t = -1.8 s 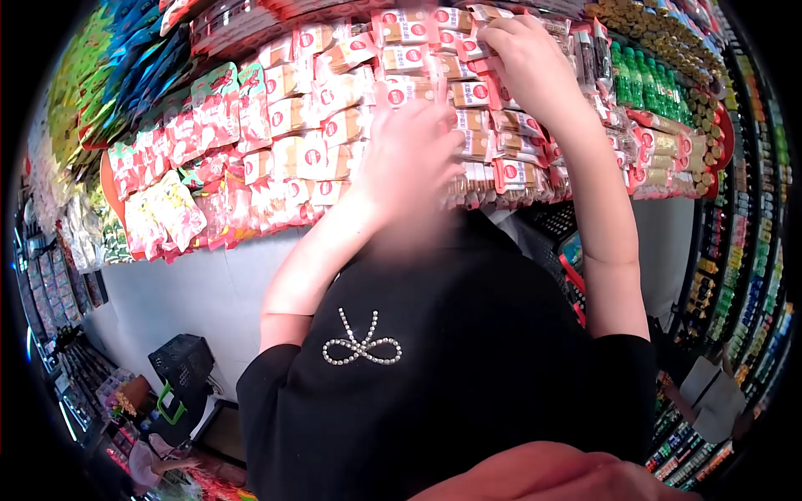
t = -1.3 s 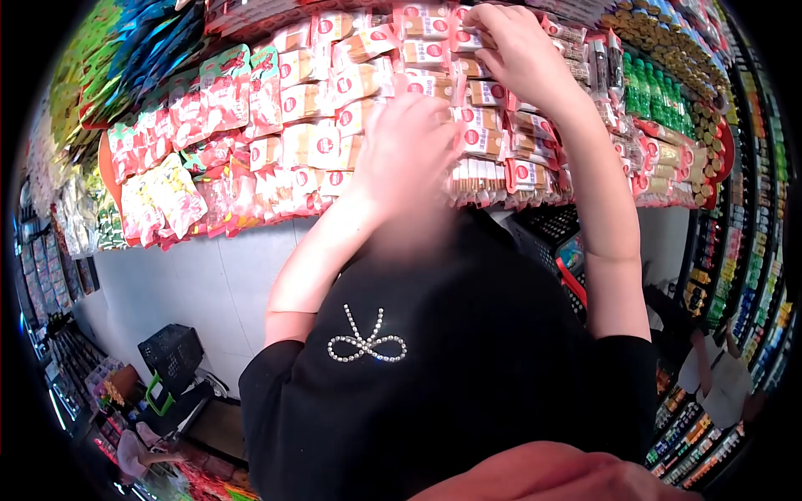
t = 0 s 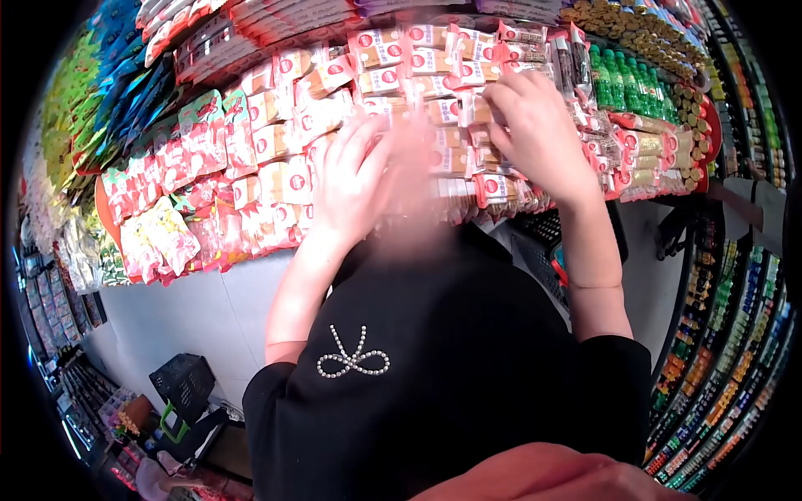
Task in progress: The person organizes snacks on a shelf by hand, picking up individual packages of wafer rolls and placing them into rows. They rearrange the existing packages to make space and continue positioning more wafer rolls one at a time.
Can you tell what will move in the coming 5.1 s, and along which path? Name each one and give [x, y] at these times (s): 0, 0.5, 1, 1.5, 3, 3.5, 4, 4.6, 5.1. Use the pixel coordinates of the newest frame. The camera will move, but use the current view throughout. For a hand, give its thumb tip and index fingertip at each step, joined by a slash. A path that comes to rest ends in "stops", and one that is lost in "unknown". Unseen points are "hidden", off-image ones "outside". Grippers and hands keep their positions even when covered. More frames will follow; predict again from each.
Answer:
wafer roll packet with red ends: [482, 75] [471, 72] [473, 74] [450, 89] [483, 81] stops
left hand: [392, 169]/[392, 132] [394, 170]/[395, 135] [393, 170]/[392, 136] [387, 172]/[378, 144] [390, 174]/[384, 143] [390, 176]/[385, 148] [395, 181]/[391, 152] [376, 182]/[393, 144] [382, 180]/[393, 139]
right hand: [499, 114]/[493, 93] [482, 81]/[476, 53] [489, 79]/[490, 54] [464, 109]/[459, 79] [566, 441]/[535, 453] [546, 450]/[517, 454] [537, 460]/[505, 470] [540, 462]/[518, 477] [553, 458]/[537, 467]

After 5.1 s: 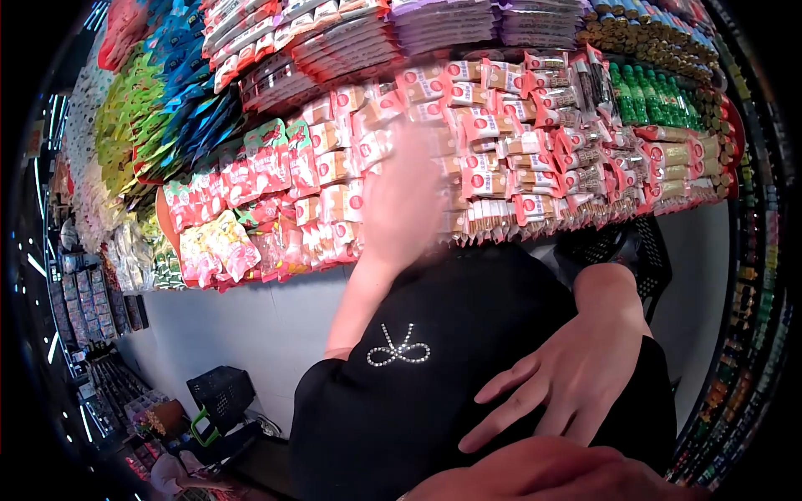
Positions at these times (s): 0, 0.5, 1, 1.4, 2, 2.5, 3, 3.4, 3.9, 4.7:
wafer roll packet with red ends: [515, 110] [505, 102] [502, 100] [505, 105] [486, 108] [494, 106] [502, 104] [479, 61] [461, 71] [461, 71]
wafer roll packet with red ends: [504, 76] [504, 76] [504, 76] [504, 76] [466, 77] [461, 82] [501, 76] stops
right hand: [576, 446]/[561, 458] [496, 139]/[492, 113] [499, 127]/[490, 105] [515, 118]/[514, 95] [482, 103]/[476, 77] [466, 101]/[460, 75] [513, 116]/[507, 88] [491, 76]/[487, 51] [509, 83]/[506, 62] [484, 123]/[474, 96]

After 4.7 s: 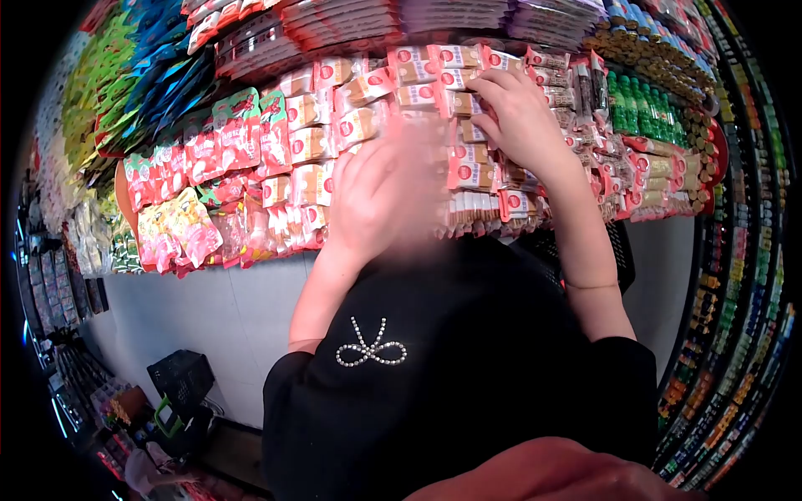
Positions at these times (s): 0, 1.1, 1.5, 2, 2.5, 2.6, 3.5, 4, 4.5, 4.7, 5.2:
left hand: [410, 186]/[413, 154] [457, 180]/[475, 151] [464, 183]/[476, 154] [435, 188]/[448, 160] [379, 199]/[382, 179] [372, 198]/[373, 180] [424, 219]/[436, 199] [439, 216]/[452, 203] [452, 210]/[459, 195] [452, 212]/[454, 200] [444, 212]/[448, 200]
right hand: [479, 113]/[473, 83] [540, 144]/[542, 124] [520, 168]/[519, 143] [570, 123]/[572, 105] [493, 171]/[488, 142] [490, 169]/[484, 143] [477, 211]/[473, 205] [480, 214]/[481, 203] [480, 186]/[476, 156] [478, 182]/[474, 155] [485, 193]/[484, 166]

